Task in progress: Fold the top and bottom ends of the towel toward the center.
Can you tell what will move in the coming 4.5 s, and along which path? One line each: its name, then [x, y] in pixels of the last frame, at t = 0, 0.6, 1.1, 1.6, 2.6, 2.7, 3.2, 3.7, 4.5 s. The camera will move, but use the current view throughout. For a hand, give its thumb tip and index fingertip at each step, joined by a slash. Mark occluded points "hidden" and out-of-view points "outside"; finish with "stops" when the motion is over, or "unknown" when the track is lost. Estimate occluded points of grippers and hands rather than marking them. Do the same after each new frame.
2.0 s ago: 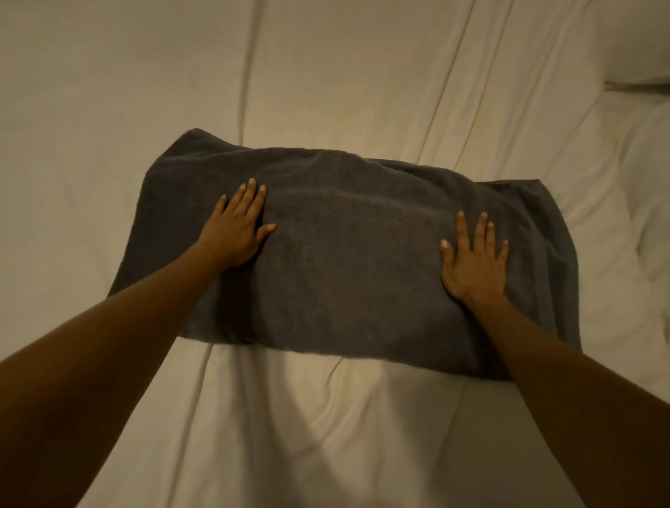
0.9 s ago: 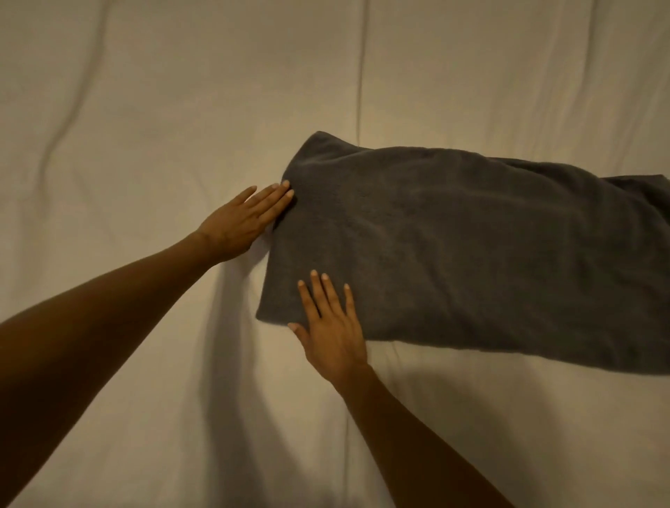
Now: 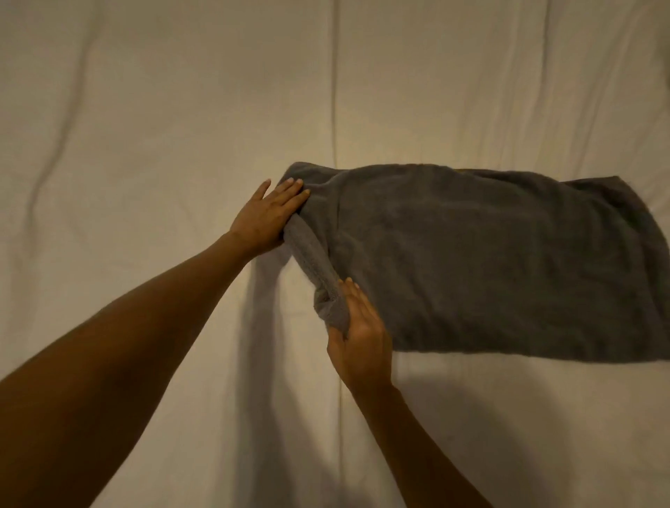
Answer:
dark gray towel: [466, 260] [503, 264] [543, 267] [567, 275] [596, 282] [602, 282] [597, 277] [597, 278] [607, 269]
left hand: [298, 236]/[308, 188] [378, 177]/[405, 144] [543, 177]/[577, 150] [659, 213]/outside outside/[662, 181] outside/[668, 173] outside/[665, 151] [663, 218]/[651, 184] [512, 164]/[497, 164]
right hand: [332, 312]/[336, 279] [427, 316]/[454, 278] [554, 339]/[607, 298] outside outside outside [669, 322]/outside [667, 320]/outside [648, 164]/[653, 143]

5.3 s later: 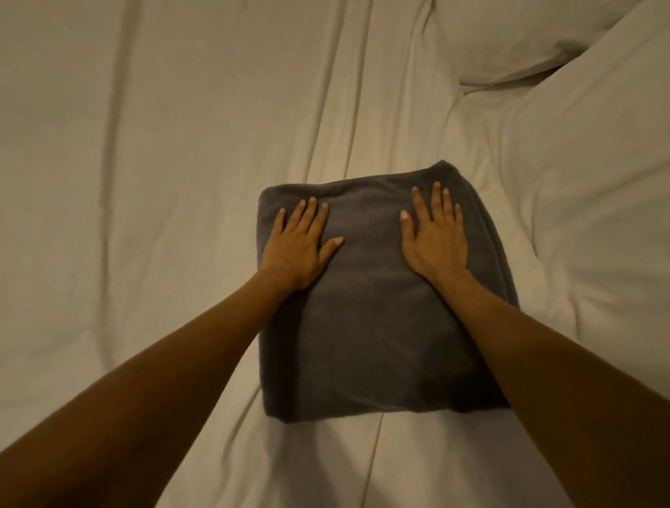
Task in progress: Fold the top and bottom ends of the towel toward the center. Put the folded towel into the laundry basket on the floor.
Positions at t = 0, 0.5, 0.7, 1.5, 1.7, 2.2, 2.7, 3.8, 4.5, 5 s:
dark gray towel: [377, 299] [377, 299] [377, 299] [377, 299] [384, 295] [383, 313] outside hidden hidden hidden
left hand: [339, 237]/[324, 201] [344, 285]/[328, 240] [379, 377]/[347, 321] [318, 391]/[322, 335] [334, 382]/[328, 325] [326, 383]/[319, 328] outside/[219, 466] unknown
right hand: [405, 215]/[418, 188] [423, 281]/[434, 247] [432, 363]/[436, 324] [453, 388]/[442, 326] [449, 381]/[441, 323] [454, 396]/[446, 331] outside/[490, 419] unknown

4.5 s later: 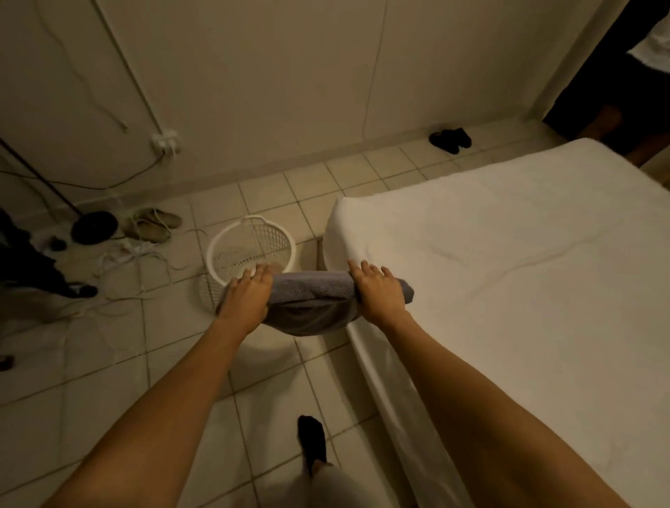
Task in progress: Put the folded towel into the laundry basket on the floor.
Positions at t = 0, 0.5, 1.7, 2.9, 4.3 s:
dark gray towel: [314, 299] [251, 240] [230, 195] [239, 213] [246, 237]
left hand: [264, 299]/[267, 263] [213, 243]/[216, 217] [206, 198]/[223, 187] [225, 212]/[238, 210] [232, 231]/[231, 247]
right hand: [353, 300]/[351, 259] [285, 238]/[287, 208] [247, 210]/[264, 193] [233, 231]/[257, 232] [234, 244]/[246, 232]

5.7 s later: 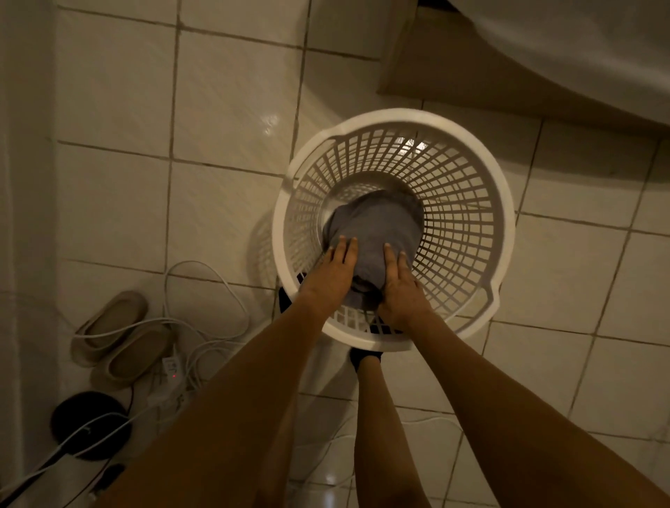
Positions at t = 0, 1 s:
dark gray towel: [373, 239] [386, 238]
left hand: [347, 276]/[350, 234] [361, 280]/[359, 227]
right hand: [374, 301]/[391, 244] [402, 291]/[432, 238]

